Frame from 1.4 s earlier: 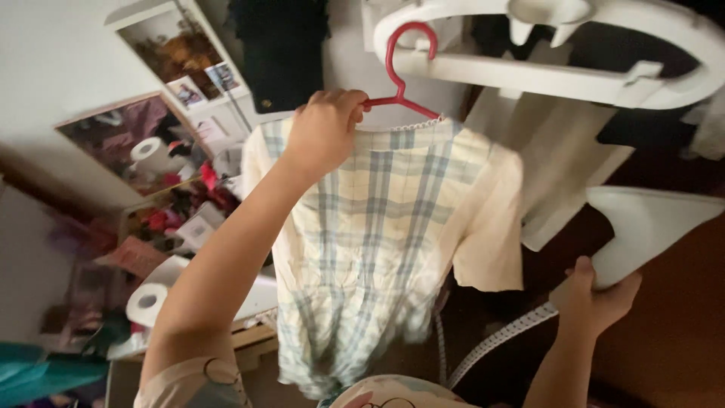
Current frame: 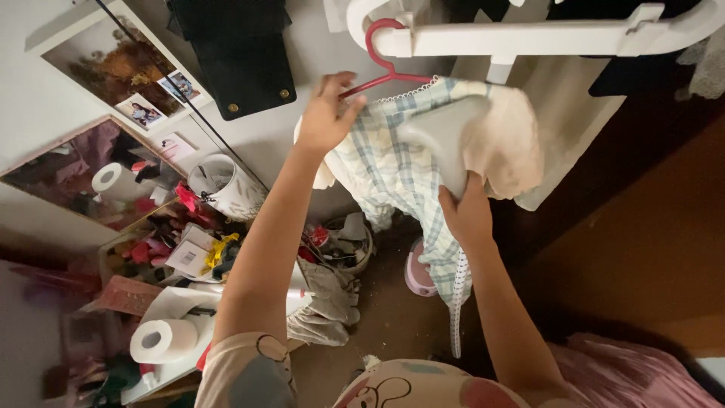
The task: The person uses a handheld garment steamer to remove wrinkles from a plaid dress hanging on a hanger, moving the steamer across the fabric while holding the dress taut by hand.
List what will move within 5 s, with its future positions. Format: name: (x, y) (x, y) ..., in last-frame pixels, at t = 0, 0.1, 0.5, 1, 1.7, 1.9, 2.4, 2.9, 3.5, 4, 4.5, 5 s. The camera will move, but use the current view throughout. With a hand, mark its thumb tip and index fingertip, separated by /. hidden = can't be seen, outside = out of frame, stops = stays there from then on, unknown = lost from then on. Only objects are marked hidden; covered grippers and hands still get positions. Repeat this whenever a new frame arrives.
blue and cream plaid dress: (410, 176) (401, 173) (386, 176) (402, 173) (391, 174) (393, 172) (406, 164) (403, 173) (396, 170) (393, 171) (394, 173) (399, 175)
white garment steamer wand: (446, 138) (442, 147) (390, 150) (326, 194) (306, 194) (348, 189) (354, 162) (358, 174) (359, 184) (337, 197) (339, 193) (360, 193)
left hand: (361, 101)/(349, 79) (343, 105)/(321, 75) (301, 171)/(280, 162) (262, 221)/(260, 218) (247, 234)/(253, 232) (238, 236)/(247, 235) (267, 235)/(268, 238) (267, 240)/(269, 234) (270, 234)/(268, 223) (291, 228)/(292, 226) (308, 230)/(303, 229) (305, 232)/(299, 229)
right hand: (442, 188)/(466, 171) (438, 195)/(459, 180) (392, 201)/(408, 187) (341, 233)/(355, 220) (333, 232)/(342, 217) (365, 229)/(377, 214) (384, 207)/(393, 185) (389, 213)/(395, 192) (385, 220)/(391, 211) (366, 234)/(372, 217) (362, 233)/(378, 224) (367, 235)/(383, 229)

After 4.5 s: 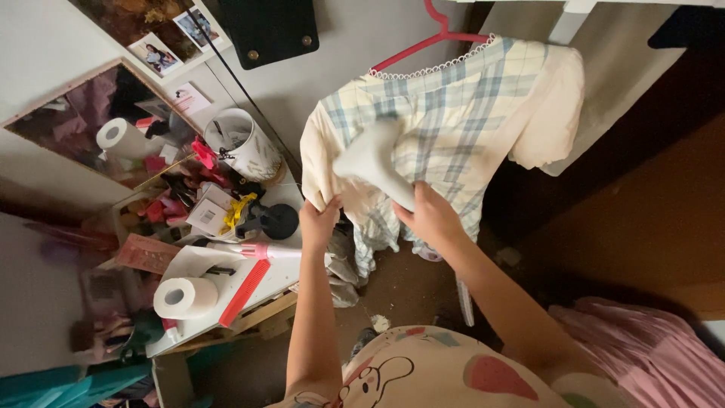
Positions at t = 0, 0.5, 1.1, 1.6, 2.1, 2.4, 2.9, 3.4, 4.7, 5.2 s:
blue and cream plaid dress: (431, 142) (436, 143) (431, 141) (427, 139) (413, 156) (414, 156) (417, 153) (414, 155) (404, 157) (409, 144)
white garment steamer wand: (373, 159) (394, 160) (387, 159) (424, 171) (467, 142) (486, 147) (473, 155) (548, 145) (528, 142) (516, 165)
left hand: (337, 196)/(331, 194) (335, 198)/(328, 195) (332, 197)/(329, 196) (327, 199)/(323, 195) (325, 197)/(317, 192) (322, 199)/(316, 195) (325, 200)/(317, 194) (318, 203)/(310, 198) (324, 216)/(312, 211) (299, 209)/(324, 187)
right hand: (394, 204)/(412, 195) (399, 205)/(416, 200) (388, 204)/(402, 200) (420, 210)/(436, 206) (458, 191)/(483, 172) (471, 194)/(504, 172) (462, 205)/(491, 180) (529, 200)/(569, 174) (544, 179)/(556, 164) (527, 208)/(542, 189)

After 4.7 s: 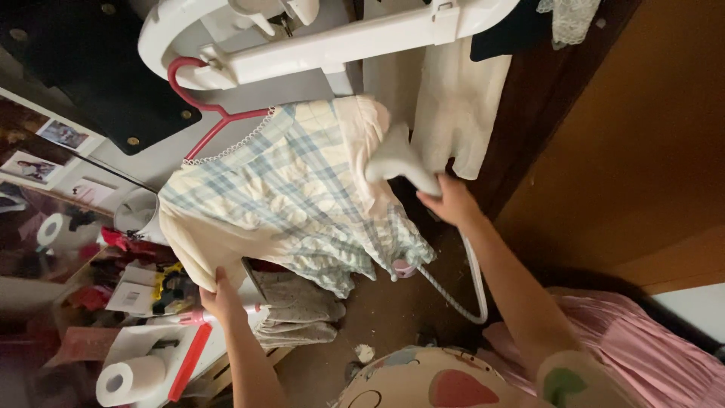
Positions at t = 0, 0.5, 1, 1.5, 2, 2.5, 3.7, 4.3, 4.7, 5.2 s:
blue and cream plaid dress: (300, 193) (311, 177) (322, 165) (335, 158) (330, 153) (331, 153) (337, 165) (339, 156) (368, 164) (369, 178)
white garment steamer wand: (397, 160) (381, 187) (340, 205) (300, 180) (278, 170) (288, 198) (303, 229) (335, 218) (314, 209) (308, 210)
left hand: (222, 269)/(213, 265) (204, 264)/(236, 235) (289, 241)/(286, 237) (294, 252)/(294, 250) (292, 252)/(293, 249) (291, 254)/(292, 253) (311, 271)/(312, 266) (320, 254)/(320, 250) (325, 246)/(328, 242) (334, 260)/(335, 256)
right hand: (419, 193)/(430, 175) (399, 227)/(411, 205) (350, 241)/(361, 227) (310, 226)/(324, 210) (288, 217)/(304, 202) (298, 238)/(313, 222) (316, 265)/(330, 250) (345, 254)/(357, 243) (326, 246)/(342, 237) (324, 247)/(338, 239)

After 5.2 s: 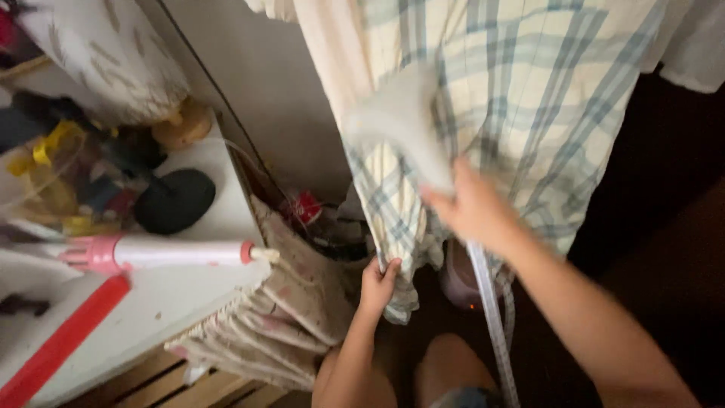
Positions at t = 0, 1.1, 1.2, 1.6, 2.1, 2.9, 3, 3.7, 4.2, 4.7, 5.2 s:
blue and cream plaid dress: (481, 113) (434, 141) (433, 140) (430, 140) (420, 160) (446, 166) (450, 169) (462, 175) (441, 174) (434, 211) (435, 197)
white garment steamer wand: (402, 119) (459, 194) (472, 173) (510, 145) (516, 211) (410, 266) (414, 267) (427, 232) (460, 169) (524, 225) (496, 290)
left hand: (398, 261)/(397, 256) (384, 264)/(380, 252) (392, 266)/(382, 250) (402, 268)/(398, 259) (397, 274)/(387, 261) (398, 290)/(395, 284) (400, 293)/(396, 285) (412, 314)/(409, 311) (414, 316)/(411, 312) (358, 361)/(388, 334) (420, 359)/(462, 344)
right hand: (425, 196)/(445, 189) (475, 242)/(499, 228) (485, 231)/(503, 212) (518, 209)/(547, 199) (526, 258)/(550, 252) (451, 302)/(461, 282) (454, 299)/(465, 283) (447, 271)/(463, 261) (478, 221)/(494, 207) (538, 281)/(551, 274) (518, 338)/(534, 331)

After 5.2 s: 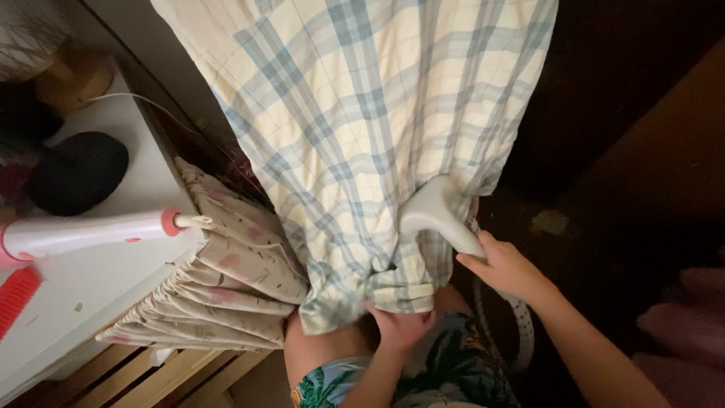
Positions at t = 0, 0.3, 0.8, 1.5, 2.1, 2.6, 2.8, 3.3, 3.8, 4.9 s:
blue and cream plaid dress: (368, 125) (379, 111) (379, 105) (364, 109) (402, 120) (381, 123) (381, 127) (390, 129) (400, 129) (379, 112)
white garment steamer wand: (435, 213) (416, 169) (418, 168) (460, 59) (467, 211) (444, 170) (439, 217) (504, 217) (468, 250) (481, 174)
left hand: (367, 298)/(409, 276) (430, 295)/(420, 280) (424, 293)/(414, 277) (402, 310)/(403, 291) (441, 269)/(438, 261) (433, 280)/(430, 277) (423, 282)/(422, 278) (384, 277)/(425, 248) (470, 298)/(470, 291) (409, 224)/(410, 222)
right hand: (459, 257)/(475, 249) (442, 213)/(461, 207) (436, 213)/(444, 209) (487, 119)/(505, 120) (485, 256)/(500, 253) (463, 222)/(478, 217) (457, 251)/(469, 244) (521, 269)/(524, 268) (490, 288)/(503, 288) (490, 221)/(498, 219)

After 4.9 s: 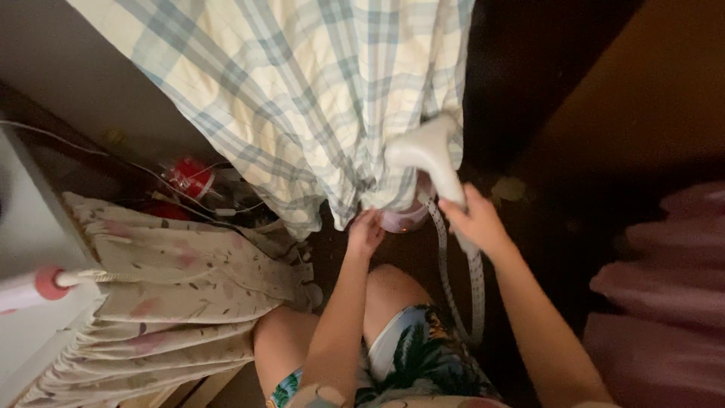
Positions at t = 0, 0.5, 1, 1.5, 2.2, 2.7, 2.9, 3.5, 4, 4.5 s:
blue and cream plaid dress: (317, 91) (312, 101) (302, 95) (323, 102) (320, 110) (308, 107) (309, 106) (341, 106) (321, 104) (320, 109)
white garment steamer wand: (428, 152) (383, 157) (444, 175) (441, 207) (414, 195) (410, 209) (411, 166) (410, 215) (422, 222) (440, 213)
left hand: (367, 209)/(369, 206) (276, 240)/(280, 230) (244, 257)/(270, 222) (342, 253)/(357, 242) (425, 267)/(419, 255) (424, 266)/(418, 257) (426, 267)/(411, 249) (421, 271)/(419, 260) (427, 268)/(425, 265) (353, 231)/(362, 223)
right hand: (442, 202)/(451, 198) (395, 202)/(413, 184) (459, 225)/(465, 221) (460, 260)/(466, 256) (428, 236)/(446, 230) (425, 248)/(444, 244) (425, 219)/(446, 218) (425, 256)/(445, 255) (434, 259)/(455, 260) (454, 262)/(468, 260)

